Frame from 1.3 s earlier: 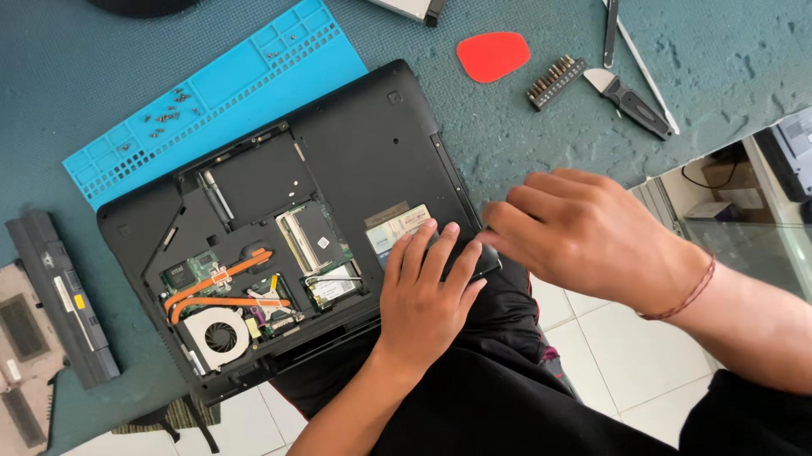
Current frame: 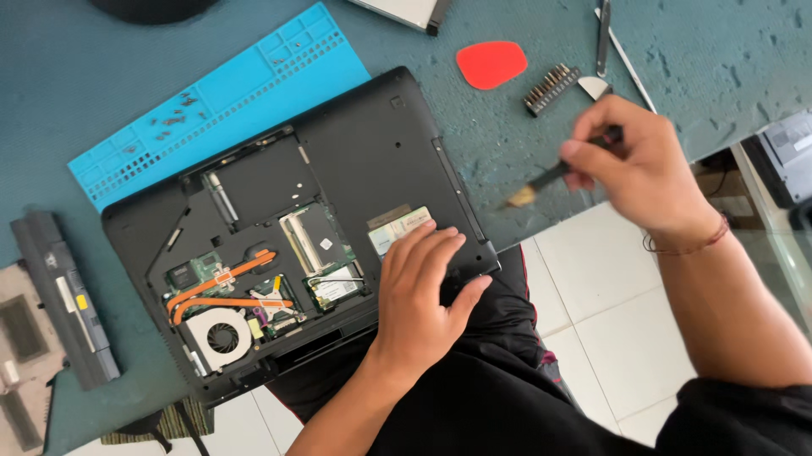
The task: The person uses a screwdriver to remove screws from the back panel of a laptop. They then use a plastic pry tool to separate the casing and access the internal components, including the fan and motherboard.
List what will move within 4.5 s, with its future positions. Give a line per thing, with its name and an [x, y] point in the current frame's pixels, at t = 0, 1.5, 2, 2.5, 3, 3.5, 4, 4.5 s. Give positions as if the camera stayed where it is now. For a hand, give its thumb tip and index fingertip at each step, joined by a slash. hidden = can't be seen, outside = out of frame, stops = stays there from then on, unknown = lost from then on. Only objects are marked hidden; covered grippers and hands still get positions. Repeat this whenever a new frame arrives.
black screwdriver with brass-colored collar: [558, 170] [455, 241] [455, 242] [540, 189] [504, 182] [466, 188] [471, 176] [466, 179]
left hand: [486, 277]/[463, 240] [284, 29]/[302, 28] [290, 37]/[307, 40] [449, 231]/[433, 173] [463, 250]/[446, 186] stops
right hand: [565, 145]/[578, 150] [470, 231]/[477, 230] [466, 231]/[475, 231] [546, 170]/[569, 176] [505, 165]/[526, 174] [443, 192]/[497, 190] [466, 208]/[447, 195] [450, 197]/[473, 171]

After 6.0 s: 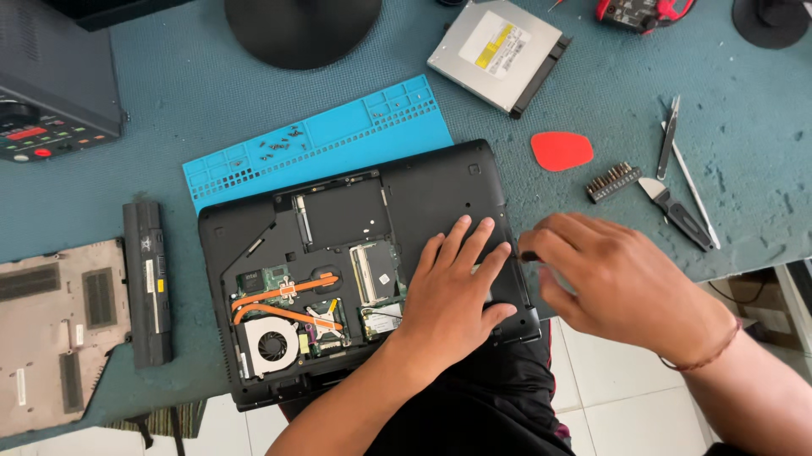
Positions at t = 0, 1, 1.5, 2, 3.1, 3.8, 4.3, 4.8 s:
black screwdriver with brass-colored collar: [529, 256] [568, 246] [567, 245] [543, 241] [546, 211] [534, 211] [512, 217] [525, 202]
left hand: [510, 309]/[505, 245] [510, 300]/[500, 239] [512, 263]/[510, 255] [406, 109]/[401, 119] [501, 280]/[488, 211] [501, 278]/[488, 209] [504, 279]/[490, 228] [504, 279]/[490, 227]
right hand: [546, 267]/[526, 251] [575, 243]/[573, 239] [588, 226]/[588, 230] [558, 231]/[566, 232] [546, 201]/[563, 204] [524, 203]/[539, 204] [532, 223]/[507, 219] [508, 220]/[514, 195]

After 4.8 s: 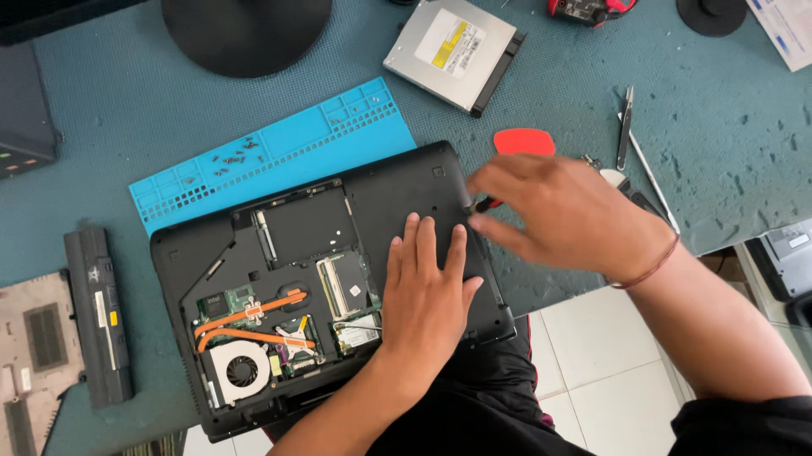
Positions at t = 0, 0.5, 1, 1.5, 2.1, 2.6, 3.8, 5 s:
black screwdriver with brass-colored collar: [490, 203] [490, 198] [487, 201] [484, 204] [499, 204] [511, 204] [473, 318] [466, 297]
left hand: [477, 279]/[458, 228] [478, 278]/[459, 229] [477, 278]/[459, 228] [478, 278]/[460, 230] [477, 277]/[459, 229] [478, 278]/[458, 231] [395, 197]/[397, 197] [234, 243]/[251, 241]
right hand: [474, 222]/[478, 196] [480, 201]/[507, 186] [479, 199]/[491, 197] [491, 207]/[481, 198] [464, 207]/[492, 194] [503, 197]/[518, 192] [475, 304]/[485, 304] [473, 303]/[489, 290]

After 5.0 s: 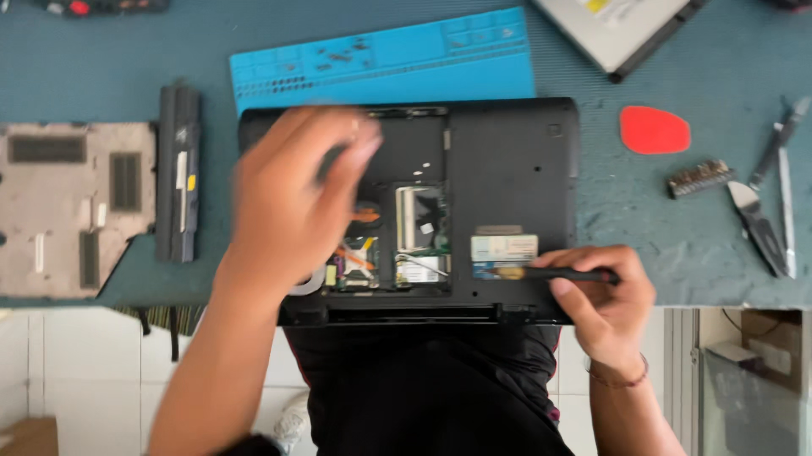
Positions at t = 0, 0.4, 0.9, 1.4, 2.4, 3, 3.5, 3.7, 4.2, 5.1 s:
black screwdriver with brass-colored collar: [551, 272] [562, 265] [561, 259] [547, 262] [397, 289] [347, 292] [332, 294] [329, 297] [369, 293] [344, 297]
left hand: [363, 138]/[372, 143] [204, 316]/[223, 264] [216, 324]/[245, 257] [271, 284]/[244, 251] [373, 305]/[370, 300] [357, 309]/[359, 319] [361, 306]/[363, 302] [359, 304]/[363, 301] [356, 301]/[367, 301] [384, 303]/[357, 305]
right hand: [557, 280]/[580, 273] [577, 254]/[585, 259] [580, 249]/[591, 255] [567, 250]/[578, 262] [394, 280]/[405, 280] [344, 304]/[376, 301] [339, 301]/[366, 317] [334, 312]/[360, 326] [369, 298]/[403, 298] [355, 325]/[383, 308]

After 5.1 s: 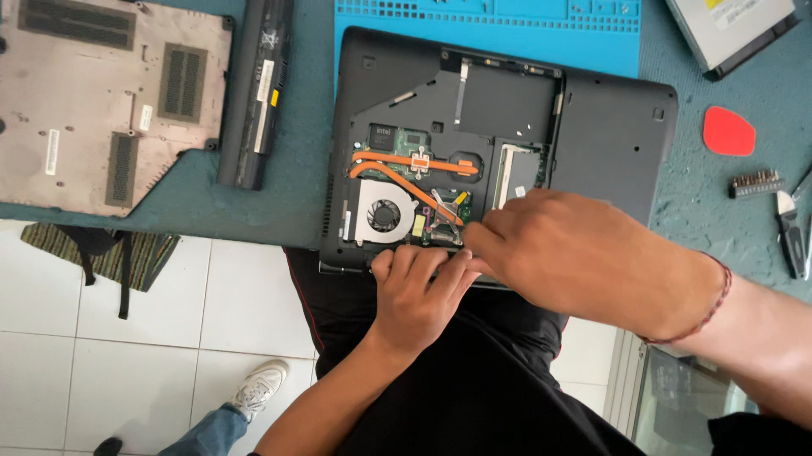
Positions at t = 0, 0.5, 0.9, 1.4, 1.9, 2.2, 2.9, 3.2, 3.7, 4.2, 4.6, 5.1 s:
black screwdriver with brass-colored collar: [485, 241] [477, 241] [485, 234] [487, 233] [488, 231] [492, 234] [498, 228] [495, 234] [513, 236] [546, 229] [570, 223] [581, 249]
left hand: [485, 259]/[466, 256] [483, 261]/[466, 253] [483, 258]/[469, 253] [486, 258]/[468, 254] [485, 259]/[468, 253] [487, 259]/[469, 254] [486, 260]/[469, 253] [487, 260]/[470, 252] [487, 260]/[471, 253] [487, 261]/[471, 254] [488, 262]/[467, 252] [517, 276]/[512, 248]
right hand: [474, 274]/[512, 259] [480, 254]/[515, 260] [479, 253]/[519, 242] [484, 245]/[516, 252] [507, 241]/[519, 251] [499, 248]/[529, 260] [504, 252]/[508, 243] [494, 250]/[519, 250] [517, 247]/[507, 249] [498, 252]/[521, 251] [555, 231]/[566, 210] [601, 234]/[613, 234]

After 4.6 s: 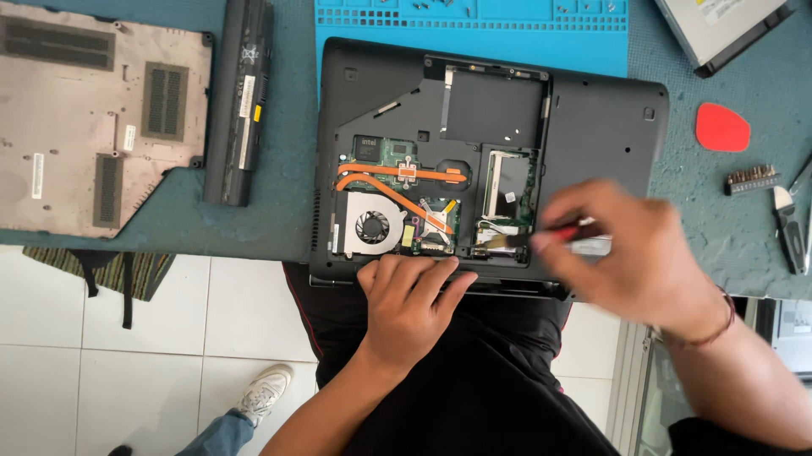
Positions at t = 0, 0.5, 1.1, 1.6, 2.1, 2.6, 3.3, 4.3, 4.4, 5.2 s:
black screwdriver with brass-colored collar: [553, 234] [569, 256] [578, 255] [606, 218] [598, 221] [593, 221] [556, 141] [520, 124] [518, 123] [490, 128]
small dark screw: hidden [504, 272] [511, 268] [509, 128] [507, 4] stops
left hand: [474, 273]/[453, 264] [502, 288]/[496, 261] [508, 275]/[510, 271] [509, 65]/[497, 80] outside [479, 221]/[465, 190] [507, 222]/[480, 162] [503, 221]/[476, 161] stops
right hand: [538, 242]/[549, 220] [589, 240]/[600, 240] [601, 246]/[610, 241] [634, 208]/[637, 213] [618, 213]/[622, 217] [601, 214]/[621, 218] [550, 130]/[570, 127] [491, 121]/[533, 113] [489, 118]/[531, 113] [506, 124]/[541, 147]

